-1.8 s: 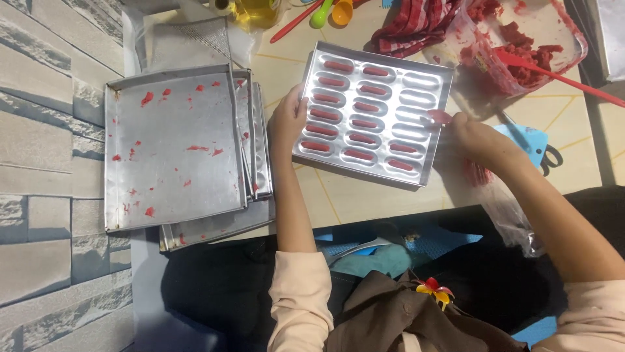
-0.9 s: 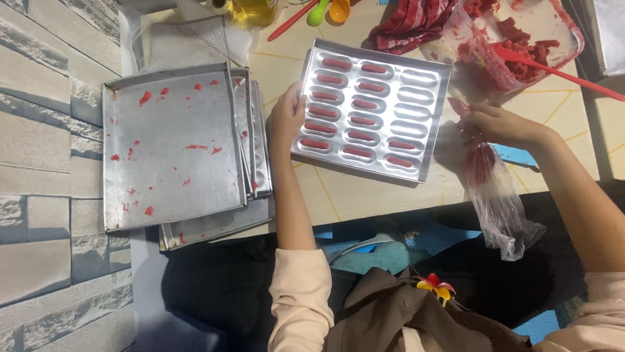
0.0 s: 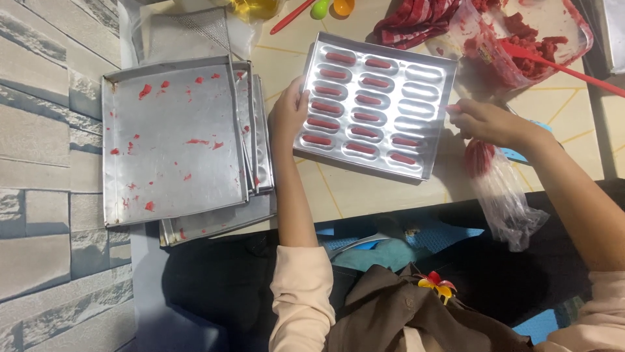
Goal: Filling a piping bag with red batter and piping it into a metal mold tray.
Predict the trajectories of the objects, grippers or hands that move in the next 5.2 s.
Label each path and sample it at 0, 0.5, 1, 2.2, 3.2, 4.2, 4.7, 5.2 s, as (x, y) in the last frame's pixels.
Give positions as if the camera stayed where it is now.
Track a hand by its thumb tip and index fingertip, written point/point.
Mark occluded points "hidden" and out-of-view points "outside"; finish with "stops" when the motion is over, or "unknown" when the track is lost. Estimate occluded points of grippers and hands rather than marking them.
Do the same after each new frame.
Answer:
clear piping bag with red batter: (481, 160) (476, 157) (471, 158) (467, 158) (469, 158) (469, 154) (475, 153) (466, 153)
right hand: (452, 116)/(445, 114) (447, 117)/(443, 127) (438, 124)/(436, 123) (411, 117)/(427, 124) (425, 121)/(432, 129) (462, 113)/(421, 122) (458, 120)/(447, 117) (473, 110)/(478, 126)

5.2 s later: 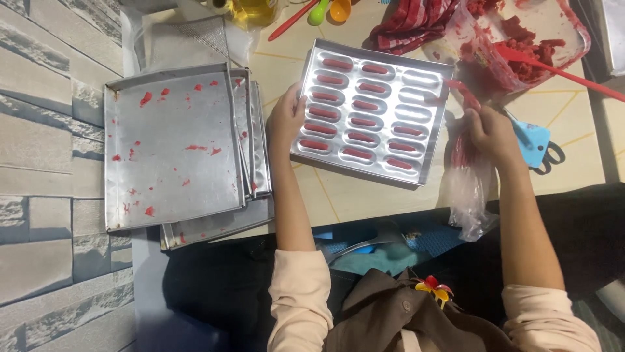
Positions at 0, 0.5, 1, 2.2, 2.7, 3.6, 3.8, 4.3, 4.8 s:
clear piping bag with red batter: (465, 154) (476, 149) (473, 151) (472, 156) (473, 155) (472, 159) stops
right hand: (472, 111)/(477, 127) (494, 107)/(487, 119) (492, 108)/(487, 117) (483, 114)/(487, 104) (488, 99)/(480, 109) (477, 112)/(476, 95) (478, 103)/(476, 104) (472, 103)/(478, 115) (478, 103)/(473, 109)

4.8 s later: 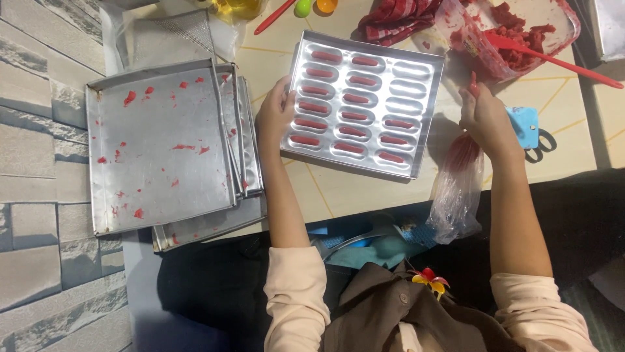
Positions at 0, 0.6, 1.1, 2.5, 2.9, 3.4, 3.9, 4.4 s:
clear piping bag with red batter: (463, 154) (462, 150) (455, 145) (451, 139) (450, 138) (452, 137) (454, 137) (458, 134)
right hand: (469, 93)/(465, 99) (445, 95)/(454, 108) (427, 110)/(424, 110) (414, 107)/(411, 105) (421, 106)/(414, 108) (430, 111)/(427, 110) (436, 111)/(429, 111) (444, 104)/(424, 101)

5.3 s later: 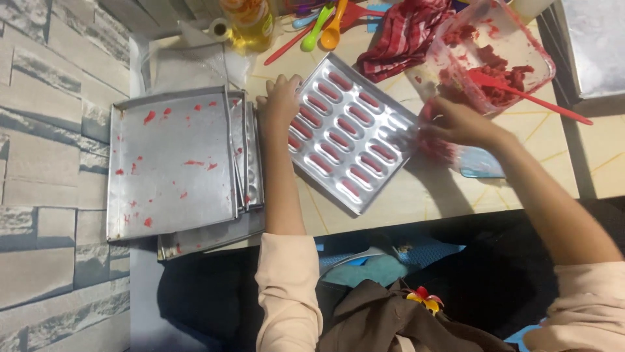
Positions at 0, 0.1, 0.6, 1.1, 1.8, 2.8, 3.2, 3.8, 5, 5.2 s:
clear piping bag with red batter: (444, 153) (440, 151) (433, 153) (430, 178) (431, 183) (416, 173) (414, 174) (415, 181) (427, 182) (423, 186)
blue plastic dough scraper: (482, 163) (482, 163) (482, 163) (482, 163) (483, 170) (454, 144) (448, 136) hidden (424, 158) (416, 160)
left hand: (298, 95)/(302, 85) (295, 91)/(301, 80) (366, 126)/(372, 109) (427, 186)/(430, 174) (422, 209)/(441, 181) (401, 180)/(400, 175) (403, 196)/(402, 189) (400, 210)/(407, 202) (412, 210)/(418, 210) (412, 213)/(418, 210)
right hand: (423, 136)/(427, 120) (417, 132)/(422, 121) (438, 134)/(444, 108) (455, 191)/(453, 173) (486, 187)/(474, 163) (468, 157)/(469, 146) (453, 143)/(461, 142) (447, 168)/(430, 159) (455, 169)/(440, 163) (443, 174)/(427, 164)

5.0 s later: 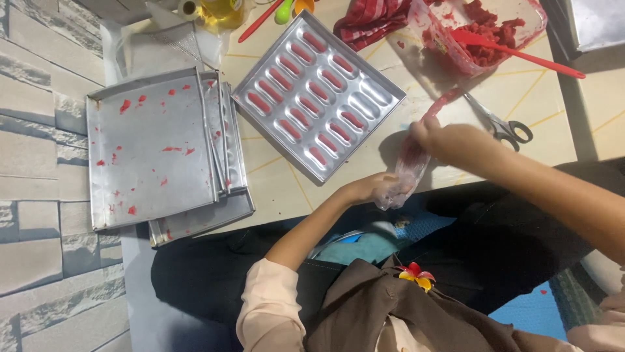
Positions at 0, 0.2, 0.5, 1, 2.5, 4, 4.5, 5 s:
clear piping bag with red batter: (414, 153) (412, 157) (415, 159) (413, 160) (409, 167) (405, 162) (410, 164) (412, 167)
blue plastic dough scraper: (408, 127) (402, 130) (401, 126) (400, 122) (385, 131) hidden (393, 121) (392, 117)
left hand: (399, 182)/(406, 183) (400, 185)/(408, 183) (409, 190)/(423, 186) (404, 195)/(420, 188) (406, 206)/(417, 207) (396, 203)/(408, 202) (410, 216)/(425, 211) (412, 222)/(431, 218)
right hand: (441, 137)/(424, 131) (431, 143)/(413, 133) (428, 140)/(409, 131) (432, 138)/(410, 124) (407, 146)/(394, 136) (430, 120)/(415, 113) (411, 133)/(394, 124) (416, 129)/(396, 122)

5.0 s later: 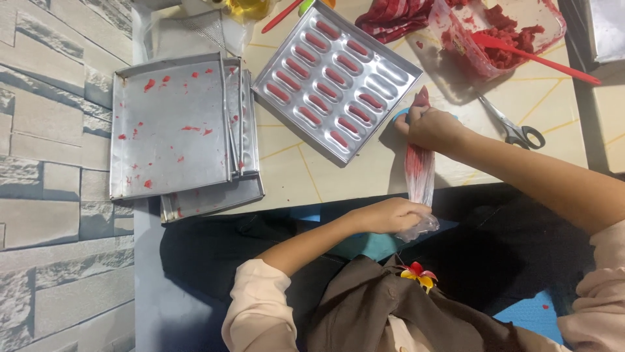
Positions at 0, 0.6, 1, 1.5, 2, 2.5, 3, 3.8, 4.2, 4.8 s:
clear piping bag with red batter: (420, 162) (419, 149) (433, 146) (433, 127) (422, 125) (426, 122) (422, 121) stops
blue plastic dough scraper: (403, 115) (474, 120) (464, 135) stops
left hand: (416, 216)/(435, 214) (423, 195)/(437, 191) (450, 200)/(463, 193) (441, 192)/(455, 159) (283, 65)/(285, 52) (255, 75)/(262, 57) stops
right hand: (427, 128)/(408, 120) (463, 146)/(455, 119) (404, 101)/(428, 84) (429, 66)/(432, 66) (392, 85)/(402, 71) (398, 85)/(395, 85) (397, 89)/(393, 89) (400, 92)/(390, 89) (396, 89)/(391, 90) (417, 93)/(401, 88)

